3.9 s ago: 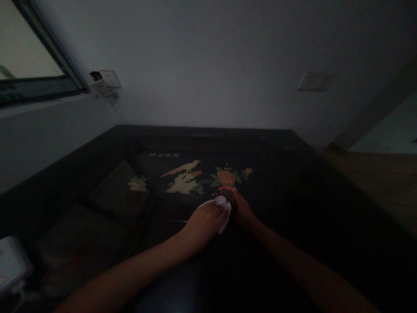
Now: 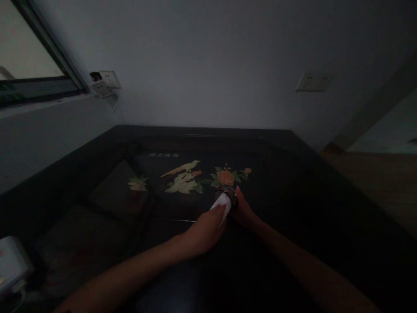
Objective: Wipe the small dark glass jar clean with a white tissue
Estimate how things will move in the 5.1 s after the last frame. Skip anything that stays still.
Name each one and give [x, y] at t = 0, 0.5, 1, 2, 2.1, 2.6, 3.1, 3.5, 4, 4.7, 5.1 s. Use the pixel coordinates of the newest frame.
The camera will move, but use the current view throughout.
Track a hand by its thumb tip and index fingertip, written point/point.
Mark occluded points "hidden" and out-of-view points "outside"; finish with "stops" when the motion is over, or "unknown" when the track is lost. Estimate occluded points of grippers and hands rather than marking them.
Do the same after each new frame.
left hand: [225, 221]/[231, 213] [227, 217]/[231, 218] [220, 214]/[225, 203] [226, 219]/[230, 219] [224, 221]/[232, 211] [222, 223]/[230, 211] [223, 221]/[227, 217] [221, 218]/[227, 208] [224, 222]/[228, 218] [221, 223]/[229, 211] [221, 224]/[230, 212]

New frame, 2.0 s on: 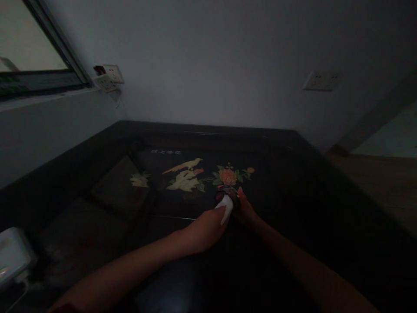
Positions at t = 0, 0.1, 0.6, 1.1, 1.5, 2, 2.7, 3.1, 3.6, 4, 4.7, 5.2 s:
left hand: [228, 219]/[233, 219] [226, 221]/[234, 211] [223, 223]/[233, 210] [225, 221]/[229, 217] [222, 218]/[229, 208] [226, 222]/[230, 218] [223, 222]/[231, 211] [223, 224]/[232, 212] [227, 223]/[229, 220] [223, 224]/[230, 214] [226, 217]/[230, 218] unknown

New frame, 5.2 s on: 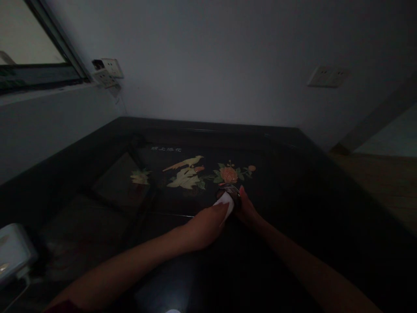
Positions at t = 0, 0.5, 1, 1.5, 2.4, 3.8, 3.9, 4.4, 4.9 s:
white tissue: [223, 203] [220, 201] [224, 209] [223, 205] [214, 198] [221, 198] [221, 198] [226, 202] [224, 206]
right hand: [241, 185]/[220, 191] [239, 186]/[219, 188] [239, 186]/[221, 189] [238, 185]/[221, 184] [229, 199]/[224, 179] [227, 213]/[221, 185] [227, 212]/[221, 185] [239, 194]/[221, 193] [241, 186]/[218, 188]

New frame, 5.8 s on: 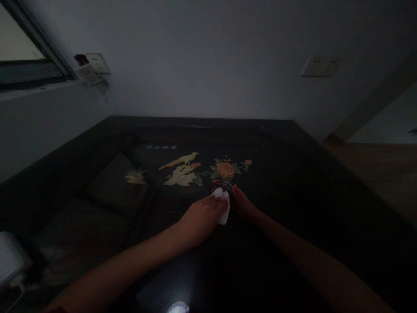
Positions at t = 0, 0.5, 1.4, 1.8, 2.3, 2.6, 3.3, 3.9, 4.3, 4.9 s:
left hand: [219, 214]/[227, 207] [217, 213]/[226, 200] [217, 210]/[226, 196] [226, 218]/[230, 209] [219, 217]/[228, 204] [218, 212]/[224, 199] [225, 219]/[229, 214] [217, 215]/[223, 204] [226, 216]/[229, 220] [216, 214]/[224, 203]
right hand: [233, 184]/[215, 185] [232, 184]/[215, 186] [236, 178]/[216, 183] [233, 184]/[215, 185] [230, 189]/[215, 186] [230, 186]/[216, 184] [231, 187]/[214, 188] [225, 192]/[213, 185] [231, 189]/[214, 188] [229, 188]/[214, 185]

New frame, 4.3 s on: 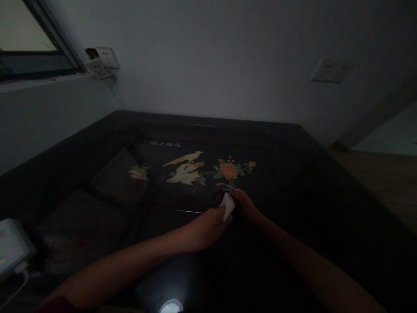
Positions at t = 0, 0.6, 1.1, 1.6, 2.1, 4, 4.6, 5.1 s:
left hand: [231, 217]/[232, 221] [220, 214]/[228, 203] [222, 219]/[234, 208] [221, 220]/[228, 218] [220, 216]/[228, 207] [225, 214]/[227, 220] [221, 214]/[230, 204] [226, 219]/[229, 215]
right hand: [237, 190]/[218, 187] [234, 189]/[219, 185] [235, 190]/[218, 186] [231, 197]/[215, 189] [231, 196]/[217, 187] [233, 195]/[217, 188] stops

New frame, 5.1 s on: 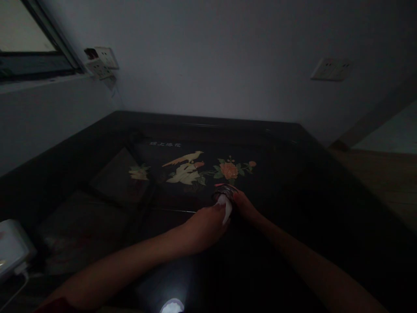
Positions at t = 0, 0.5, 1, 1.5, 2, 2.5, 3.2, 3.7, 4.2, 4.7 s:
white tissue: [225, 206] [224, 207] [221, 207] [223, 207] [220, 206] [221, 207] [218, 204] [220, 201] [218, 201] [225, 203]
left hand: [226, 219]/[229, 215] [221, 220]/[230, 213] [220, 221]/[229, 209] [220, 220]/[228, 215] [221, 218]/[228, 210] [221, 219]/[229, 211] [219, 214]/[227, 206] [226, 206]/[228, 213] [220, 212]/[226, 200] [229, 212]/[231, 218]

